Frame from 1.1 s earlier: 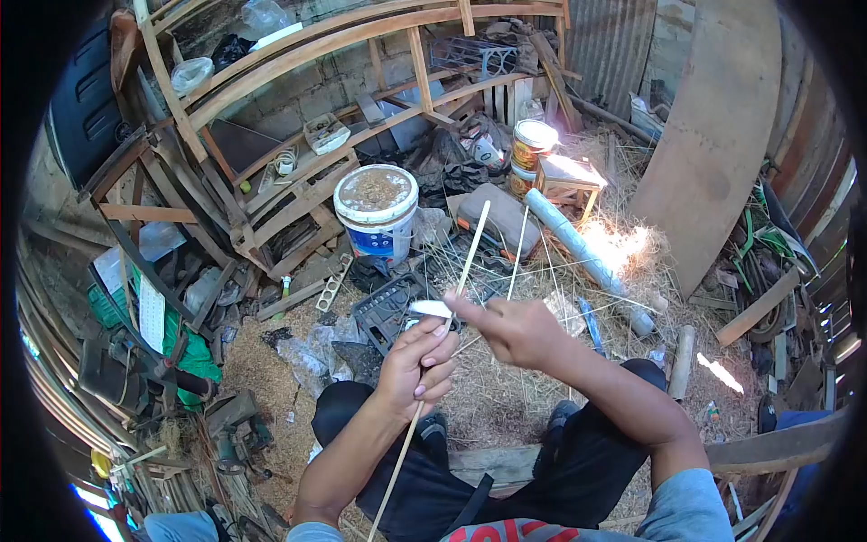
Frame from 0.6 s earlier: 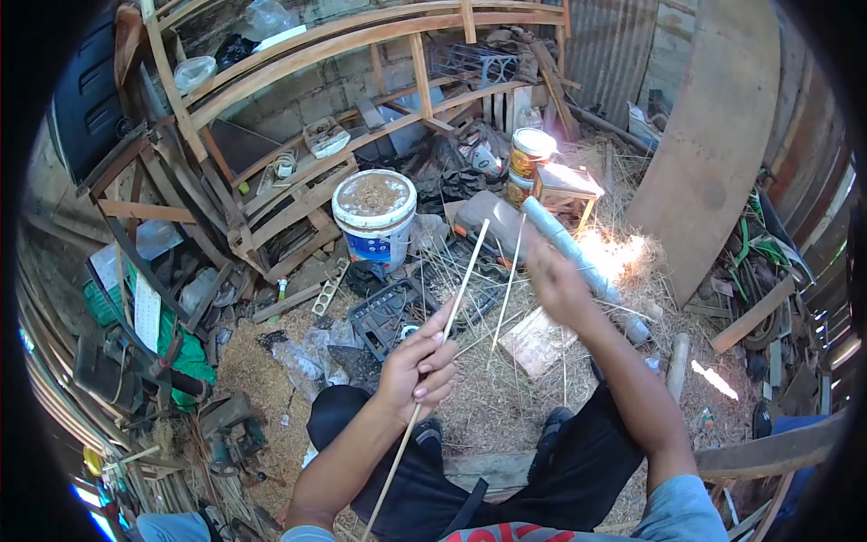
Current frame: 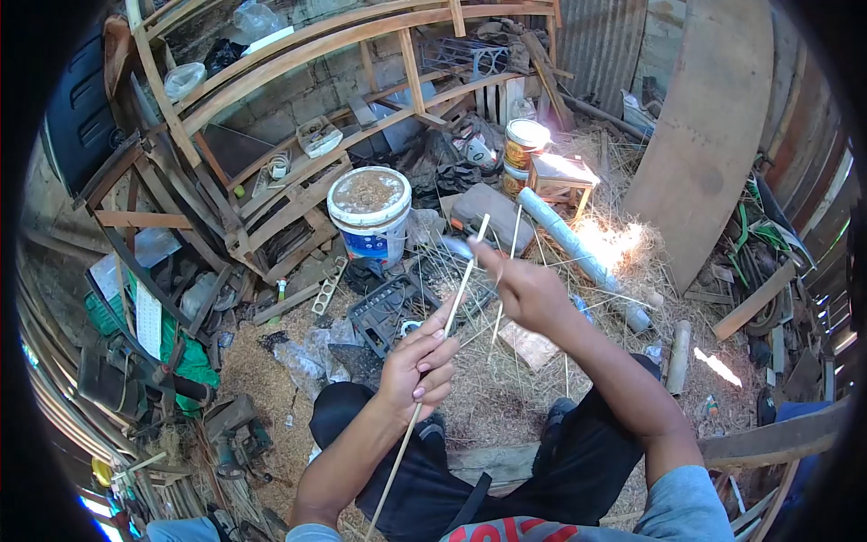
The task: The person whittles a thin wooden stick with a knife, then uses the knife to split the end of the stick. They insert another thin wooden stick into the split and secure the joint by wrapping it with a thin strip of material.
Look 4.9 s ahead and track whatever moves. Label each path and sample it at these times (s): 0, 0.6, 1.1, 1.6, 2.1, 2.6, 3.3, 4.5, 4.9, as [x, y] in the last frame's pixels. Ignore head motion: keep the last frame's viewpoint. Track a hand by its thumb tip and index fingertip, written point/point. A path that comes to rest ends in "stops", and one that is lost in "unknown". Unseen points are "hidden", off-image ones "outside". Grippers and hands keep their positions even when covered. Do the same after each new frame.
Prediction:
thin wooden stick: [429, 374] [423, 375] [450, 380] [427, 372] [442, 379] [415, 376] [419, 371] [438, 381] [420, 375]
small knife with silver blade: [462, 249] [422, 328] [528, 215] [419, 325] [535, 206] [418, 328] [416, 322] [529, 214] [421, 323]
left hand: [440, 335]/[458, 297] [430, 332]/[446, 299] [463, 355]/[479, 318] [433, 331]/[443, 299] [453, 347]/[467, 306] [423, 335]/[441, 300] [426, 328]/[443, 313] [452, 351]/[469, 314] [429, 331]/[443, 304]
right hand: [500, 280]/[477, 242] [470, 348]/[436, 316] [534, 244]/[524, 208] [468, 347]/[433, 320] [544, 218]/[544, 193] [468, 347]/[433, 317] [468, 348]/[436, 322] [534, 241]/[529, 201] [475, 345]/[438, 314]

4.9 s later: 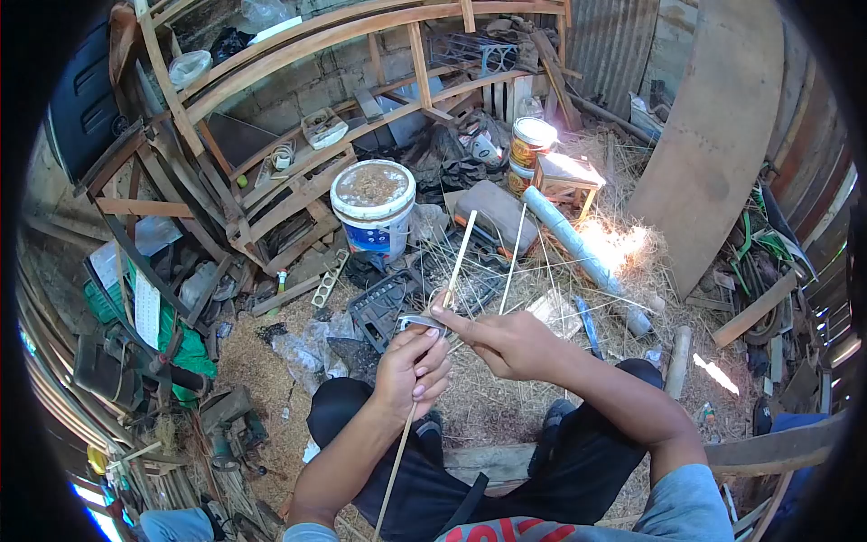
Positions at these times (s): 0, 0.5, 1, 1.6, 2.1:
thin wooden stick: [421, 374] [442, 378] [423, 376] [434, 378] [420, 380]
small knife with silver blade: [424, 321] [540, 206] [433, 301] [545, 207] [431, 311]
left hand: [432, 330]/[447, 303] [455, 349]/[472, 310] [433, 337]/[446, 302] [449, 341]/[467, 301] [429, 334]/[443, 303]
right hand: [478, 346]/[442, 313] [549, 231]/[545, 197] [480, 334]/[450, 294] [547, 225]/[546, 198] [476, 336]/[449, 303]

